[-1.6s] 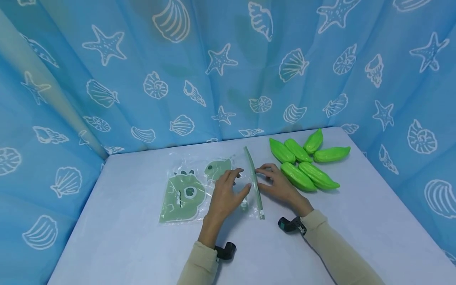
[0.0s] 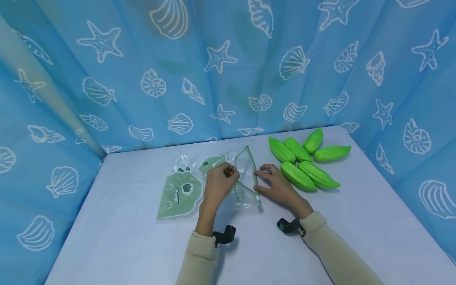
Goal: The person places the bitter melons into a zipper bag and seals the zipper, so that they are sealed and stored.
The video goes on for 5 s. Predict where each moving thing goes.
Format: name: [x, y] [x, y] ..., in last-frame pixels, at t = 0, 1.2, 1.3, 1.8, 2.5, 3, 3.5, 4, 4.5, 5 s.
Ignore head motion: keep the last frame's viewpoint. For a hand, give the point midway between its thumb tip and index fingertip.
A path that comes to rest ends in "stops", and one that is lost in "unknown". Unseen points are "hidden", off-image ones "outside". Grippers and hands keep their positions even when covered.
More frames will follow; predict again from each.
clear zipper bag with green dinosaur print: [207, 185] [212, 189] [212, 190] [208, 190] [201, 189] [197, 187] [197, 190] stops
green bitter melon: [298, 177] [298, 177] [298, 177] [298, 177] [294, 170] [289, 162] [267, 149] [238, 147] [228, 180] [228, 180]
left hand: [240, 172] [239, 168] [239, 168] [236, 167] [227, 164] [218, 162] [220, 162] [222, 162] stops
right hand: [257, 178] [257, 176] [260, 173] [284, 162] [291, 166] [294, 151] [280, 140] [253, 141] [251, 148] [293, 155]

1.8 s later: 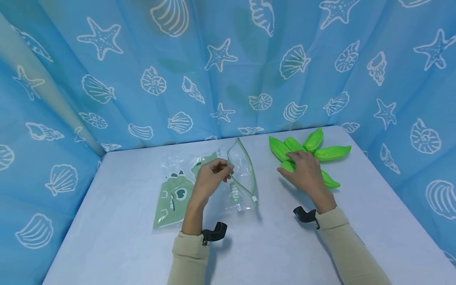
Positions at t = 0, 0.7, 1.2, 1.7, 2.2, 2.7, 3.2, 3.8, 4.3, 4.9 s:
clear zipper bag with green dinosaur print: [208, 188] [201, 187] [196, 186] [197, 189] stops
green bitter melon: [289, 169] [294, 169] [289, 160] [267, 146] [238, 144] [228, 178] stops
green bitter melon: [327, 179] [327, 179] [327, 179] [327, 179] [327, 179] [327, 179] [327, 179] [327, 179] [306, 178] [306, 177]
left hand: [235, 166] [227, 163] [218, 161] [220, 161] [222, 161] stops
right hand: [284, 161] [291, 166] [294, 151] [280, 139] [253, 140] [252, 147] [293, 154] [313, 169] [309, 169] [308, 166]

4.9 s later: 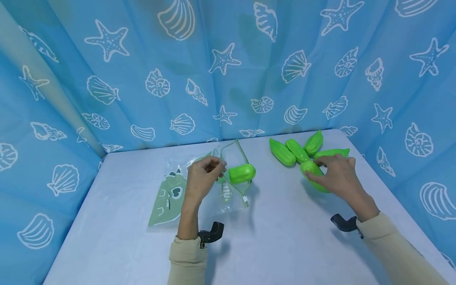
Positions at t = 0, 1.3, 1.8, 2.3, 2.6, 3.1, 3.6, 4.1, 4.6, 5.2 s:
green bitter melon: [313, 174] [273, 163] [258, 168] [246, 171] [242, 175] [240, 180] [243, 185] stops
right hand: [309, 168] [287, 157] [274, 160] [261, 164] [255, 167] [250, 174] [261, 173] [285, 168] [312, 160] [319, 157]

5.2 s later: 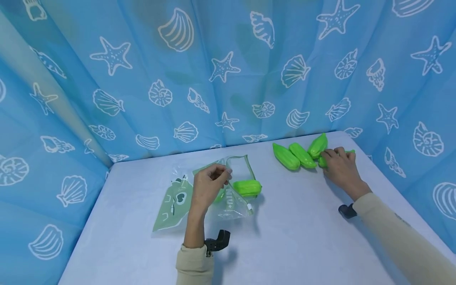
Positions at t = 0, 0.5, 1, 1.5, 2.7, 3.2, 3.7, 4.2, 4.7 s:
green bitter melon: [335, 159] [332, 159] [323, 162] [299, 174] [271, 181] [266, 182] [270, 183] [256, 186] [246, 185]
right hand: [324, 160] [329, 158] [321, 160] [307, 169] [285, 174] [281, 176] [285, 177] [270, 180] [259, 179]

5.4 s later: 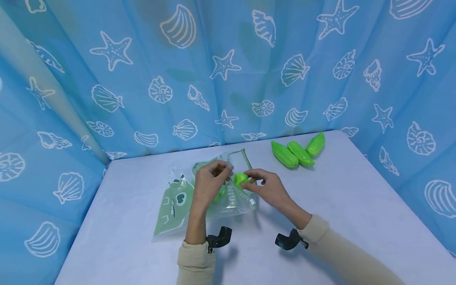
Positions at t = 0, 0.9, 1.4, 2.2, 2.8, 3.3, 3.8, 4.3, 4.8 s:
green bitter melon: [284, 154] [284, 154] [284, 154] [284, 154] [284, 154] [283, 154] [281, 154] [277, 155] [272, 157]
right hand: [246, 177] [259, 173] [284, 165] [292, 159] [290, 160] [291, 159] [291, 160] [287, 161] [284, 162]

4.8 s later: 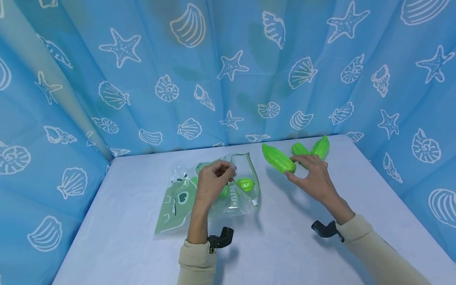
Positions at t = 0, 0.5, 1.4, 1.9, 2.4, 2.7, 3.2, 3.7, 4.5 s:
green bitter melon: [279, 159] [277, 160] [266, 167] [257, 172] [249, 175] [246, 175] stops
right hand: [289, 165] [288, 166] [279, 173] [271, 176] [259, 176] [249, 173] [260, 170] [284, 158] [306, 161]

